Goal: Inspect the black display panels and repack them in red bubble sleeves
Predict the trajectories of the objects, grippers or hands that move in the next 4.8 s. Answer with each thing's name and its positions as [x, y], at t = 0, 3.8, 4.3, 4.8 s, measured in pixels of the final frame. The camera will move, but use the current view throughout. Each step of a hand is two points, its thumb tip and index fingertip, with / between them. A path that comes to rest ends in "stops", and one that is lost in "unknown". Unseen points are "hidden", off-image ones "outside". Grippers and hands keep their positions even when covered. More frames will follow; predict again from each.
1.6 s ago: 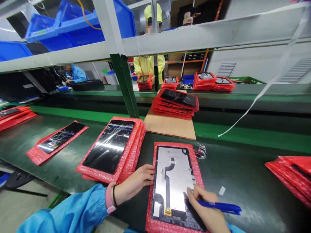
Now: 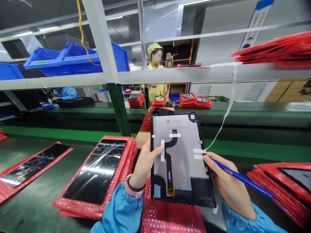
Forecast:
blue pen: [241, 177] [251, 182] [243, 173] [206, 171]
black display panel: [179, 159] [220, 146] [209, 141] [165, 129]
right hand: [202, 157]/[198, 153] [231, 174]/[214, 149] [236, 165]/[207, 143] [185, 171]/[205, 135]

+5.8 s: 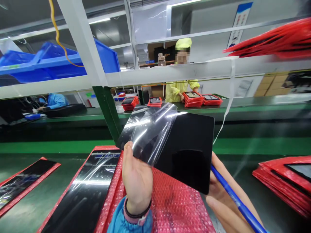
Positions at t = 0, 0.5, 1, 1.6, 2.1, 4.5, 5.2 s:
blue pen: [238, 201] [251, 213] [270, 227] [268, 220] [239, 214] [264, 171] [257, 169]
black display panel: [168, 148] [173, 153] [170, 161] [178, 177] [180, 178] [216, 178] [212, 182]
left hand: [128, 146]/[129, 142] [130, 142]/[133, 140] [130, 141]/[130, 145] [138, 149]/[145, 154] [142, 154]/[149, 160] unknown
right hand: [207, 186]/[206, 150] [205, 187]/[191, 165] [220, 193]/[208, 183] [213, 181]/[203, 172] [196, 198]/[194, 161] [235, 158]/[249, 157] [232, 162]/[242, 156]

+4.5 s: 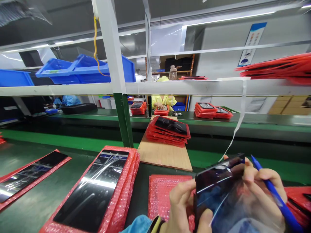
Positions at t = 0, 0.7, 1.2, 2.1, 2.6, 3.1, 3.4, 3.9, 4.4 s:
blue pen: [275, 193] [267, 191] [268, 191] [272, 189] [272, 194] [272, 200] [272, 204] [225, 192] [215, 189]
black display panel: [224, 194] [220, 197] [220, 197] [220, 198] [216, 201] [217, 202] [214, 212] outside outside
right hand: [244, 176]/[258, 176] [240, 179]/[252, 176] [238, 176]/[249, 175] [236, 171]/[244, 166] unknown

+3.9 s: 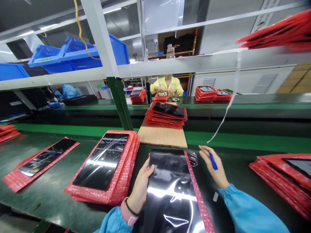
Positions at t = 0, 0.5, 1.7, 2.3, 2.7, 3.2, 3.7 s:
blue pen: [213, 160] [205, 159] [206, 186] [210, 195] [207, 200] [205, 198] [213, 192]
black display panel: [171, 194] [170, 193] [129, 172] [101, 161] stops
red bubble sleeve: [180, 191] [180, 191] [129, 177] [102, 164] stops
left hand: [155, 164]/[154, 155] [156, 179]/[153, 164] [120, 159]/[120, 145] [97, 145]/[95, 138] [148, 186]/[150, 175] [152, 185]/[152, 175] [170, 182]/[169, 171]
right hand: [200, 150]/[201, 148] [194, 151]/[195, 150] [194, 174]/[191, 176] [188, 180]/[187, 187] [182, 192]/[195, 204] [182, 196]/[194, 205] [191, 178]/[194, 190]

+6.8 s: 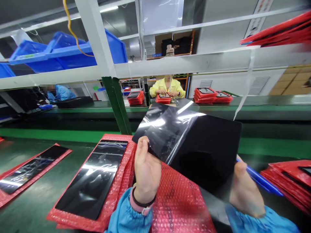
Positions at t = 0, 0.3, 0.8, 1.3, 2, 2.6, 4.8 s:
blue pen: hidden [222, 177] [235, 195] [247, 197] [277, 214] [241, 199] hidden
black display panel: [189, 146] [164, 136] [166, 140] [169, 144] [166, 153] [176, 173] [204, 172]
left hand: [145, 140]/[146, 138] [136, 155]/[140, 154] [125, 140]/[128, 139] [127, 138]/[128, 138] [126, 136]/[126, 142] [138, 139]/[147, 149] [172, 170]/[173, 156]

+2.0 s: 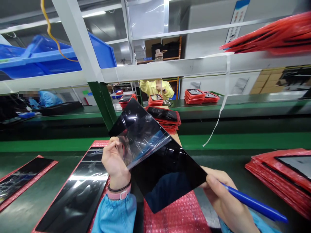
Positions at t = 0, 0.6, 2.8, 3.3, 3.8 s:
blue pen: [253, 203] [223, 194] hidden [255, 168] [244, 162]
black display panel: [155, 155] [165, 175] [189, 171] [198, 174] [196, 174]
left hand: [115, 142]/[115, 147] [126, 143]/[135, 153] [161, 173]/[159, 158] [176, 185]/[146, 155] [177, 187]/[167, 158]
right hand: [206, 173]/[192, 171] [183, 176]/[173, 163] unknown

